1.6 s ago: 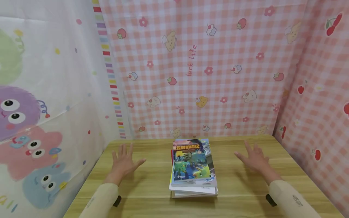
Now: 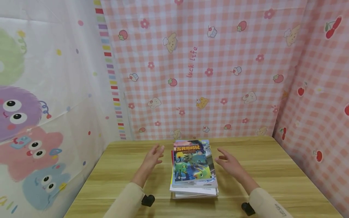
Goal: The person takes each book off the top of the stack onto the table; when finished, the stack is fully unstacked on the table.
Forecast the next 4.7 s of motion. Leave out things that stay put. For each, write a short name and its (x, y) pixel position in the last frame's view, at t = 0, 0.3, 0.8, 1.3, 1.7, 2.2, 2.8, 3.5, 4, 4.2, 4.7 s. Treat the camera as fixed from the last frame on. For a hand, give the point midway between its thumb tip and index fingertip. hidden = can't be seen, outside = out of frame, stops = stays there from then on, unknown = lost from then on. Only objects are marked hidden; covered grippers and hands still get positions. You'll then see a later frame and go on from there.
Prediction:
dark green cartoon adventure book: (191, 162) (191, 162) (191, 162) (192, 162) (191, 162) (191, 162) (186, 164) (175, 165) (162, 160) (153, 158) (137, 161)
left hand: (161, 144) (164, 145) (170, 151) (174, 154) (177, 156) (177, 157) (173, 157) (163, 157) (150, 153) (142, 152) (127, 157)
right hand: (214, 151) (211, 154) (209, 159) (209, 162) stops

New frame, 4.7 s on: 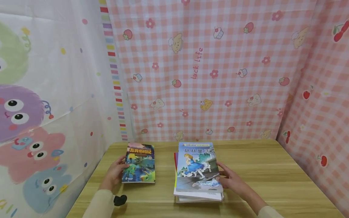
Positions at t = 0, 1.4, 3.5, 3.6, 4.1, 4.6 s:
dark green cartoon adventure book: (140, 163) (131, 162) (120, 158) stops
left hand: (129, 158) (116, 166) (115, 150) (120, 149) (140, 149) (159, 158)

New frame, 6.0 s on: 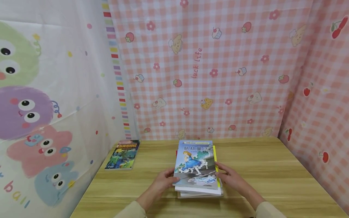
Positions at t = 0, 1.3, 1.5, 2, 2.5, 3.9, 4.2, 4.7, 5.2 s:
blue fairy tale book with girl on cover: (195, 163) (187, 163) (186, 163) (172, 156) (156, 147) (155, 152) (154, 154) stops
left hand: (178, 170) (168, 168) (167, 167) (155, 163) (141, 155) (141, 156) (139, 157) (139, 158) (143, 152)

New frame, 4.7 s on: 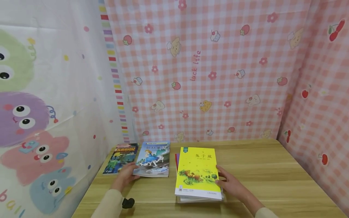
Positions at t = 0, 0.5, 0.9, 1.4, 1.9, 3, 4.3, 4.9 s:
yellow book: (198, 171) (198, 171) (198, 171) (198, 171) (198, 171) (198, 171) (185, 169) (178, 167)
left hand: (138, 162) (142, 156) (151, 157) (160, 160) (169, 168) (180, 177) (167, 170) (159, 169)

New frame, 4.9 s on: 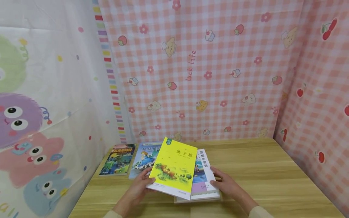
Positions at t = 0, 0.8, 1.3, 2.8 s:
yellow book: (174, 167) (159, 165) (172, 170) (166, 172)
left hand: (155, 169) (141, 169) (153, 172) (151, 160)

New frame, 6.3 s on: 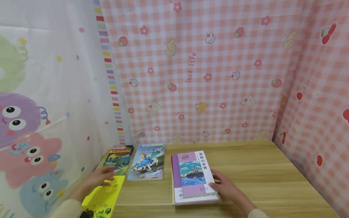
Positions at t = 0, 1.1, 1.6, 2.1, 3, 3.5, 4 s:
lilac book with whale picture and white stripe: (194, 173) (194, 173) (187, 174) (187, 174) (178, 178) (171, 178) (162, 177)
left hand: (118, 167) (168, 164) (173, 165) (175, 167) (168, 169) (161, 166) (151, 165)

